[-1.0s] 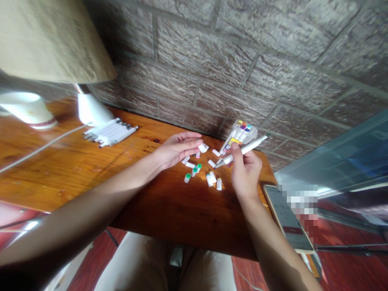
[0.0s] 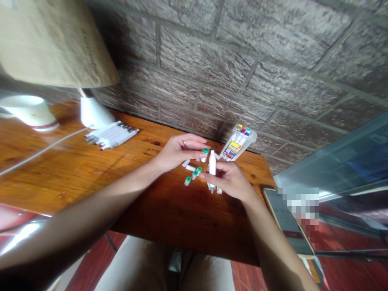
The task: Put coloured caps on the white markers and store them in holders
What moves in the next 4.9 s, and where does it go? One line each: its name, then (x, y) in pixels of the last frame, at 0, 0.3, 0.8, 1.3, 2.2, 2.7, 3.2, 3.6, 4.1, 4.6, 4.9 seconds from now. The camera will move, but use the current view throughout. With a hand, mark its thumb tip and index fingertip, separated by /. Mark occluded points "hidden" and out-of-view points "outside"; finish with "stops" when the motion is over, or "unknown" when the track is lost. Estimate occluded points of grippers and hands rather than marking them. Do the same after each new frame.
white double-ended marker: (212, 170) (212, 169) (212, 170) (212, 169) (212, 168) (215, 165) (239, 151) (242, 151) (235, 153) (228, 152) (229, 150)
white cap with green end: (204, 154) (205, 153) (203, 155) (199, 149) (197, 147) (199, 147) (202, 148) (205, 146) (207, 153) (203, 157) (204, 152)
left hand: (206, 157)/(206, 143) (206, 156)/(205, 143) (204, 152)/(203, 141) (201, 143)/(199, 144) (200, 137)/(198, 146) (199, 140)/(199, 146) (200, 144)/(202, 141) (200, 148)/(200, 143) (208, 157)/(206, 151) (208, 152)/(208, 154) (207, 159)/(209, 149)
right hand: (200, 177)/(203, 178) (201, 176)/(202, 177) (200, 176)/(199, 176) (199, 174)/(199, 178) (200, 172)/(199, 177) (202, 170)/(200, 172) (237, 143)/(229, 148) (238, 142)/(232, 145) (220, 152)/(221, 147) (216, 154)/(217, 148) (219, 153)/(220, 147)

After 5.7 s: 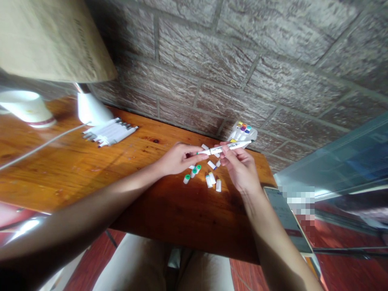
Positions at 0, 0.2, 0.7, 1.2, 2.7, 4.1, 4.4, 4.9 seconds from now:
white double-ended marker: (229, 147) (230, 148) (226, 149) (228, 148) (227, 148) (243, 148) (220, 173) (218, 176)
left hand: (207, 160)/(206, 160) (207, 160)/(206, 159) (207, 158)/(206, 161) (209, 158)/(205, 163) (207, 160)/(202, 156) (200, 151)/(199, 153) (200, 152)/(205, 146) (200, 154)/(207, 146)
right hand: (224, 148)/(221, 145) (223, 149)/(220, 145) (221, 150)/(219, 147) (223, 148)/(221, 145) (222, 149)/(222, 145) (245, 139)/(233, 141) (213, 169)/(205, 170) (208, 173)/(204, 177)

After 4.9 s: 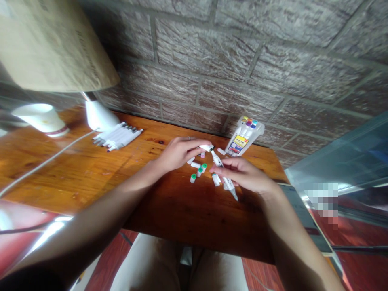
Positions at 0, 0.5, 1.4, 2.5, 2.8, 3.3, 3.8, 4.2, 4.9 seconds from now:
white double-ended marker: (224, 173) (221, 172) (212, 169) (212, 172) (218, 167) (223, 165) (221, 165) (218, 157) (229, 165)
white cap with green end: (206, 147) (210, 150) (206, 145) (218, 147) (227, 143) (235, 143) (226, 162) (221, 140) (236, 146)
left hand: (204, 152)/(211, 143) (208, 156)/(217, 144) (208, 146)/(212, 137) (210, 142)/(213, 134) (221, 158)/(222, 170) (226, 175)/(226, 179) (223, 173)/(222, 171) (219, 165)/(214, 167) (223, 173)/(210, 179)
right hand: (213, 171)/(209, 175) (212, 169)/(208, 173) (205, 162)/(199, 163) (211, 156)/(214, 134) (219, 151)/(222, 130) (251, 133)/(221, 155) (227, 151)/(219, 148) (234, 142)/(210, 148) (248, 134)/(232, 163)

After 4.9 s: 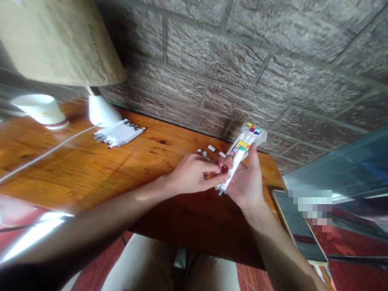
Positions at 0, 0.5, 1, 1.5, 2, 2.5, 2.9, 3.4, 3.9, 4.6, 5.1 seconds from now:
white double-ended marker: (232, 171) (239, 173) (239, 177) (239, 174) (238, 177) (228, 165) (227, 167) (223, 168) (212, 177) (195, 164) (195, 165)
white cap with green end: (241, 153) (252, 157) (255, 160) (254, 158) (254, 161) (241, 150) (235, 148) (233, 149) (222, 155) (194, 141) (193, 142)
left hand: (227, 178)/(212, 183) (222, 167)/(206, 175) (222, 168)/(204, 176) (221, 167)/(206, 176) (221, 166)/(205, 176) (225, 178)/(221, 177) (227, 177)/(223, 180) (229, 172)/(226, 177) (223, 174)/(228, 172) (197, 131)/(205, 150) (196, 132)/(205, 149)
right hand: (254, 141)/(236, 169) (263, 142)/(244, 167) (261, 146)/(243, 165) (262, 143)/(245, 164) (261, 145)/(243, 164) (240, 147)/(226, 153) (240, 146)/(233, 144) (233, 151)/(233, 141) (225, 157)/(221, 148) (227, 151)/(219, 154) (228, 150)/(221, 154)

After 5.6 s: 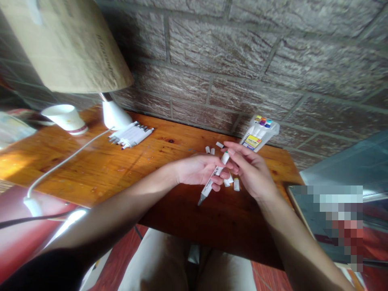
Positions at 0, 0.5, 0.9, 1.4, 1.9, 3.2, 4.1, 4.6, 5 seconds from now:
white double-ended marker: (212, 180) (203, 148) (199, 142) (199, 141) (202, 140) (213, 169) (217, 167) (220, 169) (225, 173)
white cap with green end: (226, 158) (244, 142) (230, 154) (217, 183) (217, 179) stops
white cap with green end: hidden (210, 172) (210, 172) (210, 172) (210, 172) (249, 141) (234, 151) (236, 155) (239, 152)
left hand: (228, 165)/(231, 170) (210, 135)/(213, 134) (205, 132)/(208, 131) (204, 124)/(206, 133) (209, 124)/(213, 131) (231, 162)/(230, 175) (237, 167)/(236, 170) (240, 169)/(239, 173) (242, 170)/(242, 177)
right hand: (228, 153)/(224, 145) (247, 145)/(248, 137) (231, 161)/(227, 151) (214, 188)/(215, 184) (214, 171)/(213, 164) (251, 143)/(247, 139) (231, 158)/(228, 154) (239, 152)/(233, 146) (230, 160)/(228, 152)

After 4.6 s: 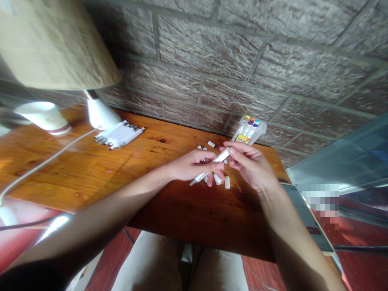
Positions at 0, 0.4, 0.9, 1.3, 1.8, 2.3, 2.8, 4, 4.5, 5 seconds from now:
white double-ended marker: (209, 167) (214, 171) (227, 158) (233, 171) (236, 169) (237, 170) (221, 138) (203, 128) (203, 134) (213, 146)
white cap with green end: (208, 178) (208, 178) (208, 178) (208, 178) (208, 178) (208, 178) (208, 178) (216, 162) (219, 159) (240, 150)
white cap with green end: (225, 154) (228, 151) (240, 140) (248, 152) (251, 151) (252, 153) (225, 113) (195, 106) (192, 116) (187, 143)
left hand: (228, 167)/(228, 171) (230, 168)/(231, 174) (227, 169)/(226, 177) (230, 182)/(228, 183) (230, 183)/(228, 186) unknown
right hand: (227, 150)/(222, 144) (220, 159)/(218, 151) (267, 131)/(228, 135) (247, 138)/(230, 131) (255, 136)/(226, 131) (252, 141)/(237, 128) (240, 139)/(231, 143) (212, 173)/(210, 172) (218, 161)/(216, 149) (222, 151)/(224, 143)

